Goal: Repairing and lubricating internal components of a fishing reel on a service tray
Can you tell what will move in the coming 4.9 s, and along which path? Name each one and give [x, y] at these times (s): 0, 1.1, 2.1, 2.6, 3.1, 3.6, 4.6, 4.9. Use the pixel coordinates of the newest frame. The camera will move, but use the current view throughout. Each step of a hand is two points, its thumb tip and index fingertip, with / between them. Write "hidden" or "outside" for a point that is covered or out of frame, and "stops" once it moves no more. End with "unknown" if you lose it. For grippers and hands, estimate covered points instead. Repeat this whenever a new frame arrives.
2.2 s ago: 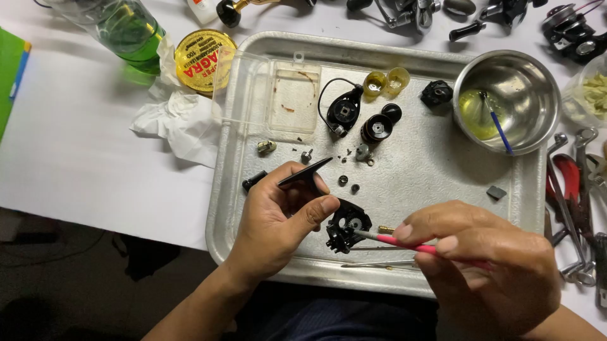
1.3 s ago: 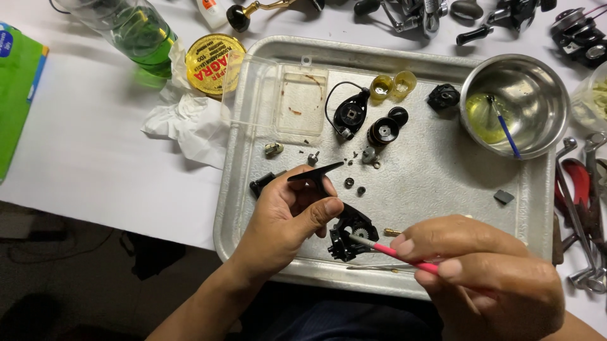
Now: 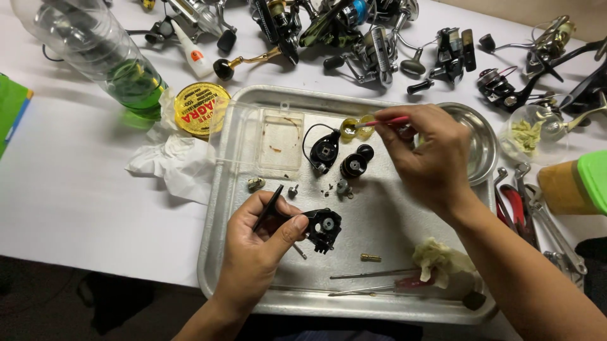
black fishing reel body: [311, 225] [344, 163] [346, 194] stops
pink-handled paintbrush: [394, 121] [452, 130] [428, 210] [408, 215] [410, 209] [404, 212] [414, 210] [415, 206]
left hand: [305, 221]/[291, 216] [339, 159]/[312, 152] [339, 195]/[324, 169] [340, 195]/[323, 169] [341, 190]/[330, 168] stops
right hand: [377, 124]/[378, 118] [457, 125]/[456, 124] [427, 213]/[431, 205] [400, 215]/[404, 215] [407, 209]/[406, 209] [397, 215]/[402, 210] [404, 209]/[411, 207] [407, 205]/[413, 201]

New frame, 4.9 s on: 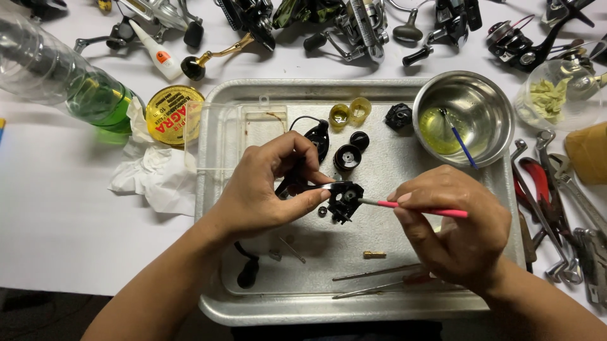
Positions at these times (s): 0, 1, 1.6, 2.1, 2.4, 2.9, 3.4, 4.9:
black fishing reel body: [335, 193] [335, 197] [335, 198] [336, 198] [335, 199] [336, 199] [336, 201] [330, 207]
pink-handled paintbrush: [409, 207] [401, 220] [385, 235] [397, 224] [400, 221] [406, 217] [396, 226] [414, 200]
left hand: [330, 195]/[312, 173] [329, 197]/[315, 170] [327, 197]/[316, 170] [329, 198]/[316, 172] [328, 198]/[317, 171] [329, 199]/[316, 172] [329, 200]/[323, 176] [338, 195]/[336, 176]
right hand: [401, 205]/[406, 201] [395, 218]/[398, 216] [391, 241]/[377, 231] [390, 222]/[393, 220] [389, 219]/[392, 219] [396, 216]/[400, 214] [385, 222]/[392, 222] [406, 202]/[414, 195]

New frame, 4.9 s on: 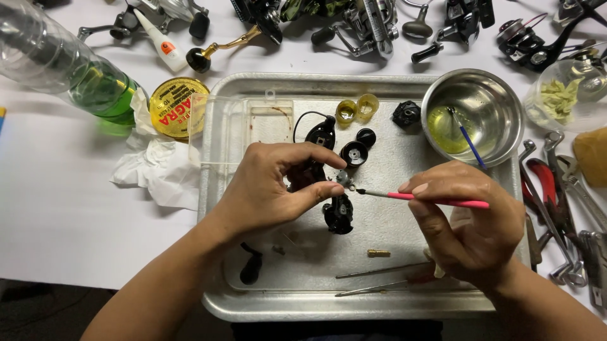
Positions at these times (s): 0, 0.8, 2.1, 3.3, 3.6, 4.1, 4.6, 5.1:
pink-handled paintbrush: [423, 198] [445, 195] [441, 218] [409, 235] [402, 246] [416, 226] [418, 224] [408, 226]
left hand: [345, 191]/[344, 172] [336, 179]/[321, 164] [333, 177]/[322, 153] [335, 180]/[325, 158] [336, 184]/[326, 159] stops
right hand: [414, 199]/[424, 193] [442, 195]/[457, 189] [445, 223]/[443, 215] [396, 241]/[407, 233] [389, 252]/[395, 246] [405, 231]/[417, 223] [405, 224]/[417, 218] [393, 227]/[405, 224]

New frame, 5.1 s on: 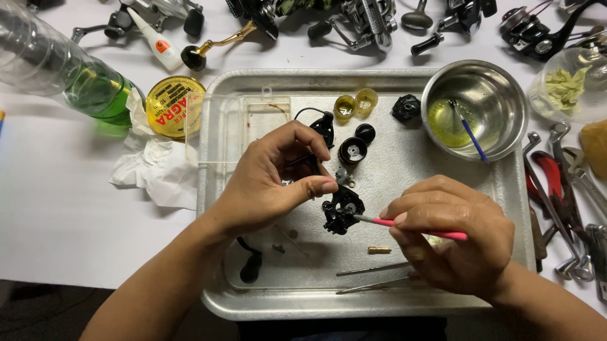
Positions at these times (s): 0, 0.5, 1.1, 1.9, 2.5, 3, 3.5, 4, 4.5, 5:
black fishing reel body: [340, 197] [330, 187] [324, 171] [240, 123] [266, 136] [275, 137] [304, 158] [292, 149] stops
pink-handled paintbrush: [406, 225] [481, 170] [558, 129] [297, 82] [286, 103] [300, 107] stops
left hand: [335, 186]/[323, 160] [328, 168]/[314, 134] [313, 153]/[298, 118] [215, 98]/[188, 77] [247, 109]/[218, 91] [262, 108]/[236, 87] [308, 128]/[280, 101] [287, 116]/[266, 95] [283, 117]/[264, 99] [291, 124]/[264, 104]
right hand: [392, 226]/[403, 222] [484, 174]/[503, 161] [584, 129]/[574, 123] [307, 96]/[308, 86] [305, 101]/[299, 102] [423, 58]/[388, 60] [478, 128]/[451, 144] [388, 168]/[387, 172] [396, 159]/[394, 171] [395, 164]/[397, 167]

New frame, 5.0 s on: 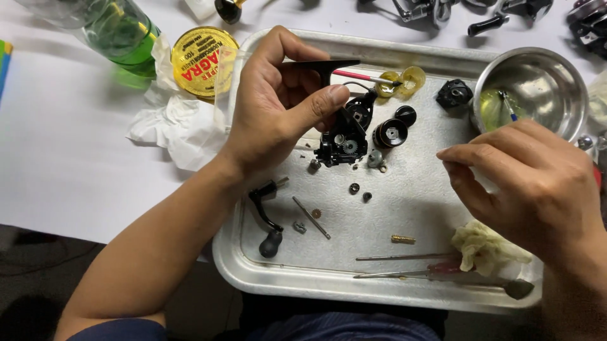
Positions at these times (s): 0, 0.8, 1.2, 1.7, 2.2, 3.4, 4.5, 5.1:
black fishing reel body: [343, 127] [331, 109] [330, 109] [329, 110] [329, 112] [334, 118] [360, 140] [373, 163]
small gray metal slider block: [299, 227] [299, 227] [299, 227] [299, 227] [299, 227] hidden [423, 178] [409, 185]
left hand: [347, 94]/[318, 68] [328, 69]/[297, 53] [325, 69]/[297, 50] [326, 71]/[297, 52] [326, 72]/[299, 54] [336, 80]/[310, 61] [361, 117]/[337, 82] [376, 141]/[349, 112]
right hand: [445, 152]/[446, 156] [440, 152]/[441, 160] [437, 152]/[438, 160] [429, 157]/[432, 165] [361, 230]/[363, 225] [302, 230]/[314, 236] [436, 179]/[422, 166] [415, 195]/[412, 184]

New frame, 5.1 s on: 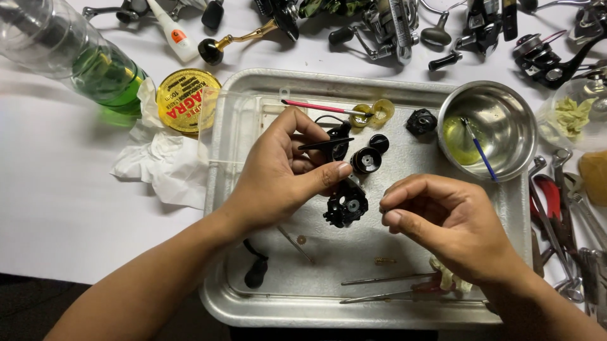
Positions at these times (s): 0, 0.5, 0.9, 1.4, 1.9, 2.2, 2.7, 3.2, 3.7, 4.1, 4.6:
black fishing reel body: [346, 191] [345, 191] [346, 198] [346, 198] [347, 196] [339, 181] [324, 153] [329, 162] [333, 170] [337, 182] [342, 197]
small gray metal slider block: [383, 209] [378, 206] [369, 215] [387, 213] [354, 226] [356, 257] [360, 245] [364, 233] [369, 221] [373, 213] [366, 216]
left hand: [347, 170]/[322, 145] [347, 172]/[321, 146] [353, 178]/[324, 154] [350, 174]/[324, 149] [348, 170]/[321, 147] [340, 159]/[312, 137] [316, 127]/[285, 110] [325, 136]/[296, 116] [332, 145]/[304, 125] [340, 156]/[313, 136] [351, 173]/[323, 149]
right hand: [389, 219]/[386, 208] [384, 212]/[382, 205] [381, 218]/[378, 214] [396, 209]/[407, 202] [398, 203]/[404, 203] [400, 205]/[396, 208] [357, 256]/[358, 250] [354, 252]/[372, 254] [374, 229]/[378, 220] [377, 224]/[375, 208] [381, 218]/[375, 210]

